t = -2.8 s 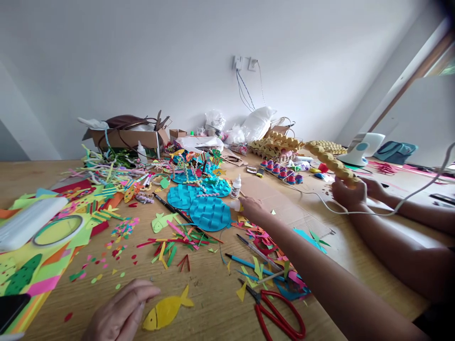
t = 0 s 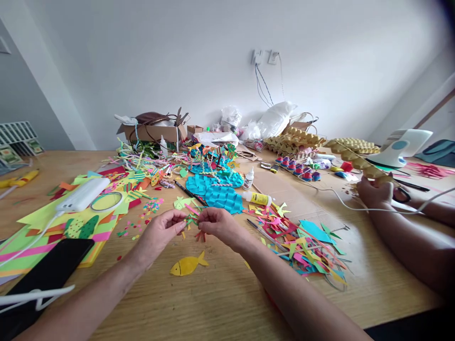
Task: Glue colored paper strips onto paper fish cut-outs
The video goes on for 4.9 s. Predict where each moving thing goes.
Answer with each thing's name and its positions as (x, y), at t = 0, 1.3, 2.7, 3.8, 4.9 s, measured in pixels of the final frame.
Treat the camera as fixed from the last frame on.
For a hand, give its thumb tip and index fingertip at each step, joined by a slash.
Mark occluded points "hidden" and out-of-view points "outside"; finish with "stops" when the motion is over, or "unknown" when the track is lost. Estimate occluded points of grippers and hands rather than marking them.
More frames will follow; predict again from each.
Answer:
long green paper strip: (192, 219) (203, 294) (208, 311) (187, 304) (190, 304)
left hand: (188, 223)/(189, 219) (197, 245)/(193, 254) (204, 275)/(198, 270) (182, 257)/(178, 261) (181, 257)/(178, 262)
right hand: (200, 228)/(198, 226) (193, 282)/(202, 285) (202, 296)/(190, 291) (185, 294)/(187, 300) (186, 294)/(181, 298)

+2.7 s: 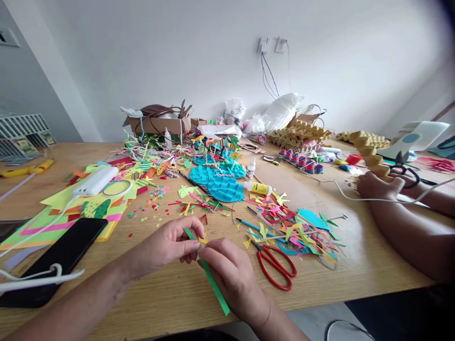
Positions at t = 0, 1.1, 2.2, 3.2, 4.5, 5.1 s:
long green paper strip: (208, 272) (191, 274) stops
left hand: (206, 245)/(201, 242) (186, 236)/(182, 239) stops
right hand: (204, 261)/(193, 256) (189, 266)/(190, 270) (190, 266)/(186, 268) (190, 264)/(186, 268) (192, 266)/(187, 269) (191, 269)/(188, 271)

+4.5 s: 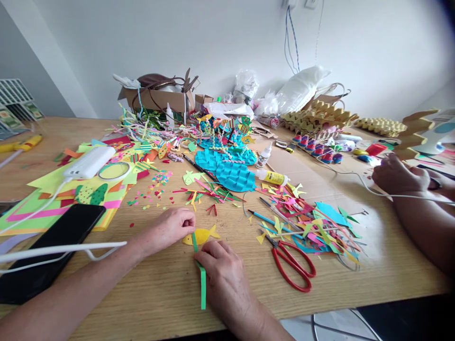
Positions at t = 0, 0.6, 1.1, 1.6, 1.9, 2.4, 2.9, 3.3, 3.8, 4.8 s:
long green paper strip: (201, 270) (201, 271) (199, 272) (202, 280) (203, 279) (203, 278) (202, 276) (194, 230) (197, 232) (200, 272)
left hand: (190, 228)/(188, 232) (189, 227)/(189, 230) (187, 222)/(190, 227) (187, 267)/(203, 265) (189, 272)/(203, 264) (189, 274)/(204, 267) (187, 273)/(204, 267) (176, 223)/(195, 220) (194, 222)/(202, 227) (122, 170)/(114, 159)
right hand: (201, 260)/(195, 264) (199, 264)/(196, 266) (205, 314)/(197, 305) (213, 242)/(203, 248) (201, 237)/(196, 246) (199, 232)/(193, 237) (203, 233)/(199, 241) (231, 256)/(221, 262) (230, 244)/(220, 229) (205, 292)/(189, 298)

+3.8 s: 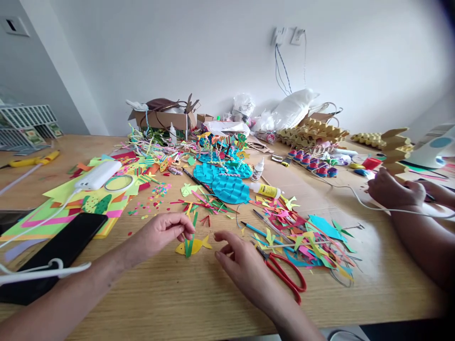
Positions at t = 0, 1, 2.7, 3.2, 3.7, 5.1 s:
long green paper strip: (190, 242) (190, 284) stops
left hand: (186, 231)/(193, 236) (126, 182)/(119, 173) (179, 191)/(180, 195) (186, 184)/(191, 188) (180, 200)/(177, 200) (183, 191)/(181, 193)
right hand: (219, 253)/(211, 239) (193, 302)/(177, 307) unknown

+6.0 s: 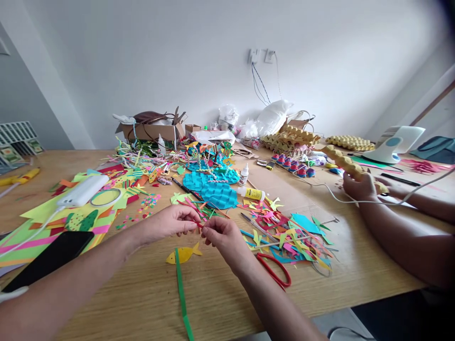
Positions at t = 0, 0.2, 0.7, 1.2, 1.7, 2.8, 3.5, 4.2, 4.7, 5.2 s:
short red paper strip: (200, 225) (198, 229) (198, 237) (190, 242) (184, 251) (181, 255) stops
left hand: (201, 227)/(202, 229) (203, 224)/(195, 232) (208, 231)/(197, 240) (196, 236)/(188, 243) (185, 243)/(180, 246) (178, 243)/(176, 249) stops
right hand: (203, 230)/(202, 234) (201, 232)/(201, 237) (205, 240)/(196, 241) (196, 249)/(192, 249) (188, 258)/(188, 264) (186, 266)/(188, 274) (185, 267)/(187, 273) stops

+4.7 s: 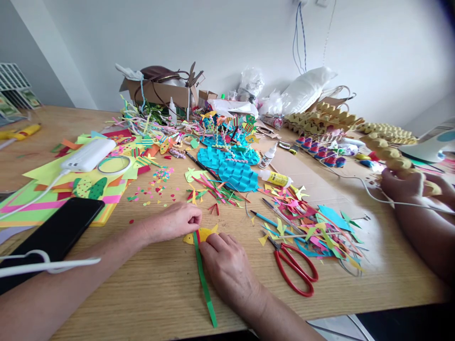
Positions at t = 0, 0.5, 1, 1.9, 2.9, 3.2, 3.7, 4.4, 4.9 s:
long green paper strip: (203, 279) (203, 279) (203, 279) (203, 284) (202, 281) (202, 281) (203, 282) (210, 279) (226, 277)
left hand: (195, 225)/(193, 230) (195, 225)/(192, 229) (193, 224)/(195, 227) (184, 259)/(202, 254) (186, 260)/(201, 254) (185, 262)/(201, 254) (171, 249)/(194, 248) (185, 255)/(197, 249) (182, 252)/(195, 250)
right hand: (203, 249)/(204, 257) (203, 252)/(204, 258) (204, 255)/(204, 258) (208, 239)/(200, 247) (204, 230)/(199, 237) (202, 226)/(199, 233) (214, 268)/(205, 270) (209, 275)/(203, 277) (217, 256)/(209, 261)

